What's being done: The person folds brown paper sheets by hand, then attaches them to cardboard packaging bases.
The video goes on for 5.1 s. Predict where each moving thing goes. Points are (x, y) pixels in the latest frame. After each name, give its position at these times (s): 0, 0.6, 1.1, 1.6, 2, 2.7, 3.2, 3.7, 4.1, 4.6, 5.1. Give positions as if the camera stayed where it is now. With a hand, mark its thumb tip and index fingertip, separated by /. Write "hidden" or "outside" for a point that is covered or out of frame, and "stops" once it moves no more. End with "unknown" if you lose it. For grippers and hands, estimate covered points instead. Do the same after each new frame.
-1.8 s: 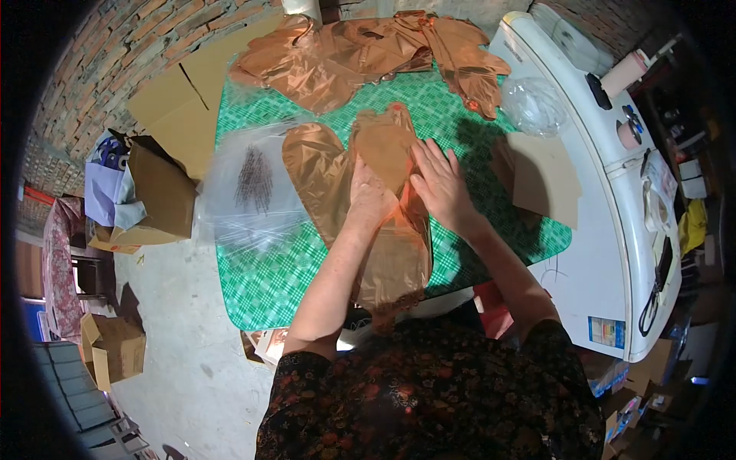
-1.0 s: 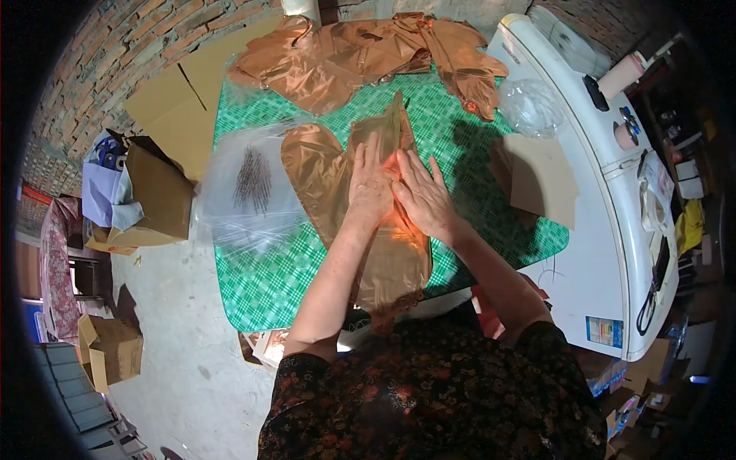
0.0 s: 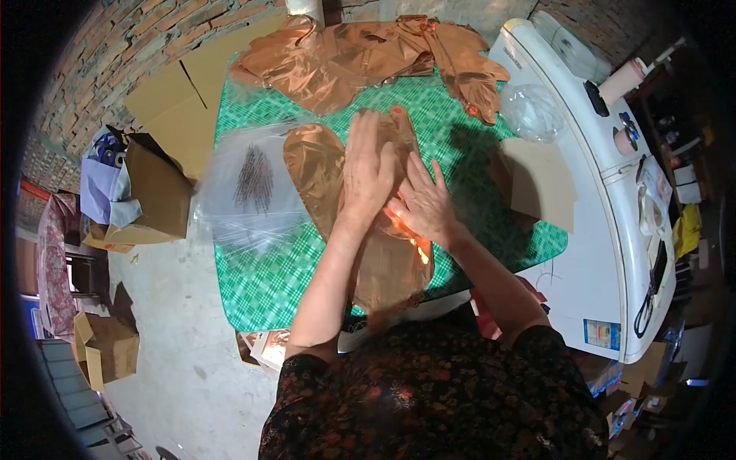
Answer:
shiny copper-brown foil sheet: (383, 215) (383, 218) (383, 218) (384, 213) (384, 211) (382, 214) (380, 213) (368, 216) (371, 212) (382, 213) (386, 216)
left hand: (387, 147)/(374, 113) (410, 153)/(409, 139) (405, 162)/(409, 142) (405, 162)/(409, 142) (403, 164)/(409, 141) (404, 166)/(407, 143) (399, 154)/(398, 129) (308, 189)/(290, 183) (309, 181)/(296, 179) (354, 192)/(316, 157) (378, 206)/(367, 176)
right hand: (392, 200)/(397, 162) (388, 197)/(398, 160) (412, 286)/(416, 249) (418, 193)/(421, 168) (418, 195)/(420, 168) (431, 255)/(424, 246) (406, 156)/(409, 137) (386, 176)/(387, 151) (381, 179)/(384, 153) (382, 180)/(387, 154) (386, 175)/(386, 149)

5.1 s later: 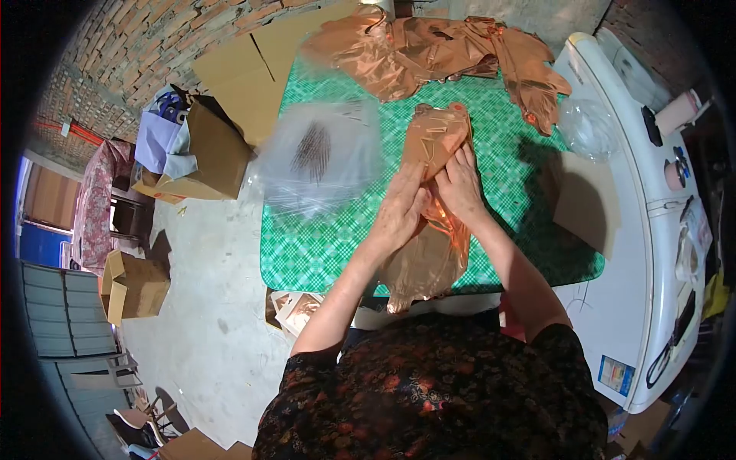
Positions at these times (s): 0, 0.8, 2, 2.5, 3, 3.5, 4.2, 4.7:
left hand: (424, 194)/(419, 163) (432, 189)/(425, 157) (443, 181)/(434, 146) (444, 181)/(436, 145) (447, 183)/(435, 145) (444, 184)/(433, 146) (413, 253)/(415, 210) (382, 219)/(380, 183)
right hand: (438, 166)/(441, 142) (451, 163)/(453, 142) (452, 166)/(458, 152) (454, 166)/(461, 144) (455, 151)/(453, 127) (441, 165)/(439, 134) unknown

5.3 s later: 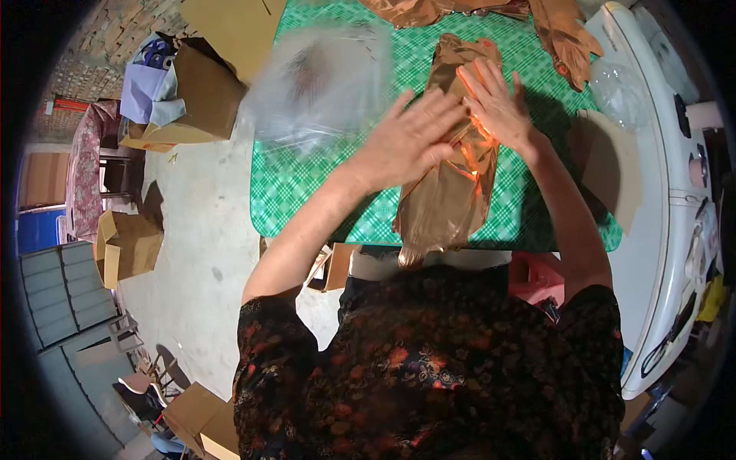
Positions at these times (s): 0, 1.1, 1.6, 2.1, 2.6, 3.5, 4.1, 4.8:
left hand: (450, 149)/(462, 107) (393, 247)/(411, 203) (389, 250)/(403, 214) (404, 248)/(406, 198) (417, 246)/(400, 198) (466, 147)/(461, 98) unknown
right hand: (466, 100)/(464, 68) (464, 102)/(464, 68) (464, 101)/(465, 67) (464, 102)/(464, 68) (462, 103)/(466, 68) (467, 101)/(479, 70) (471, 94)/(469, 67) (442, 77)/(434, 46)

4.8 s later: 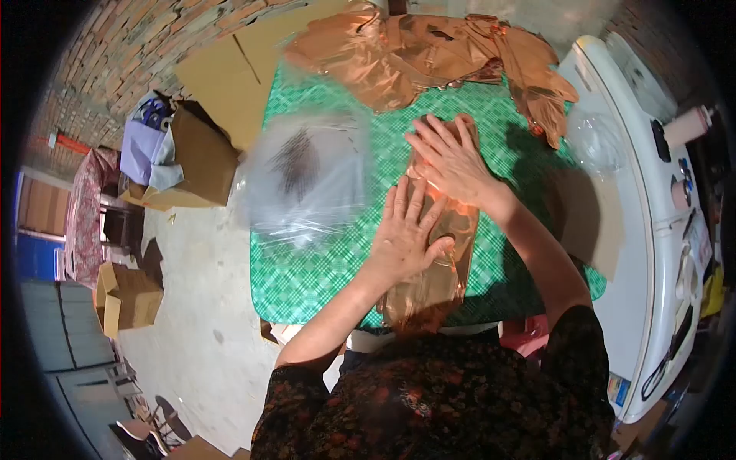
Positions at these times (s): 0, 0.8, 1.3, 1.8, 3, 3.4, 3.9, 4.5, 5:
shiny copper-brown foil sheet: (435, 222) (439, 222) (437, 224) (436, 227) (439, 225) (438, 226) (430, 252) (433, 238) (434, 237)
beige cardboard backing card: (591, 222) (591, 222) (591, 222) (591, 222) (590, 228) (550, 216) (448, 180) stops
left hand: (451, 240)/(441, 194) (451, 240)/(442, 194) (448, 237)/(441, 188) (451, 200)/(444, 160) (450, 202)/(445, 165) (451, 203)/(444, 166) (450, 208)/(445, 180) (451, 204)/(444, 183) (449, 210)/(444, 183)
right hand: (420, 165)/(411, 134) (458, 131)/(457, 99) (448, 202)/(440, 169) (451, 199)/(446, 169) (567, 246)/(573, 227) (543, 231)/(541, 209) (404, 208)/(410, 183) (450, 170)/(438, 148) (450, 166)/(436, 147)

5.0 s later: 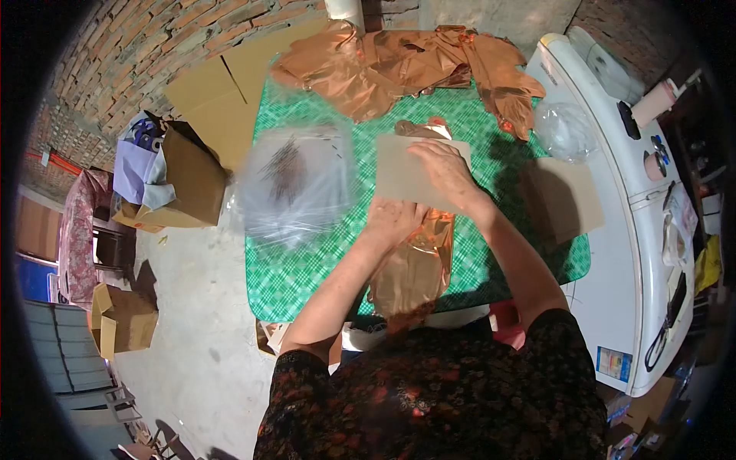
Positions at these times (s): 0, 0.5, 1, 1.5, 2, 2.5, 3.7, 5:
shiny copper-brown foil sheet: (416, 230) (417, 230) (415, 229) (415, 229) (414, 235) (415, 237) (441, 253) (455, 247)
beige cardboard backing card: (423, 175) (423, 176) (422, 177) (425, 177) (425, 178) (426, 178) (444, 198) (441, 193)
left hand: (428, 204)/(422, 180) (421, 216)/(414, 194) (415, 173)/(422, 145) (415, 177)/(424, 146) (420, 183)/(418, 158) (421, 182)/(418, 158) (439, 203)/(436, 177) (436, 204)/(434, 176)
right hand: (426, 164)/(412, 147) (425, 163)/(411, 149) (427, 164)/(417, 151) (431, 161)/(419, 148) (449, 284)/(442, 258) (420, 307)/(405, 296) (468, 304)/(459, 292) (476, 228)/(465, 218)

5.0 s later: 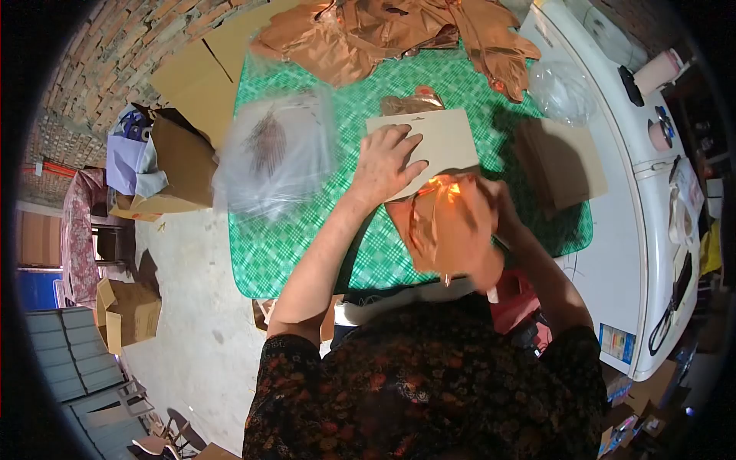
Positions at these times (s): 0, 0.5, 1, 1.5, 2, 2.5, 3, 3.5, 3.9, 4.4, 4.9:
shiny copper-brown foil sheet: (443, 213) (420, 140) (416, 140) (417, 141) (417, 143) stops
left hand: (422, 167)/(419, 137) (405, 158)/(399, 137) (393, 191)/(391, 180) (390, 180)/(380, 186) (390, 175)/(382, 182) (390, 172)/(379, 173) (391, 172)/(383, 172) (390, 171)/(381, 169) (389, 168)/(378, 164) (386, 166)/(380, 164) (383, 185)/(372, 182)
right hand: (464, 191)/(453, 180) (453, 163)/(457, 172) (451, 163)/(454, 169) (452, 161)/(451, 169) (449, 159)/(445, 170) (448, 157)/(446, 169) (445, 159)/(439, 160) (451, 177)/(446, 168) (448, 172)/(443, 165) (449, 170)/(447, 167) (449, 169)/(444, 160)

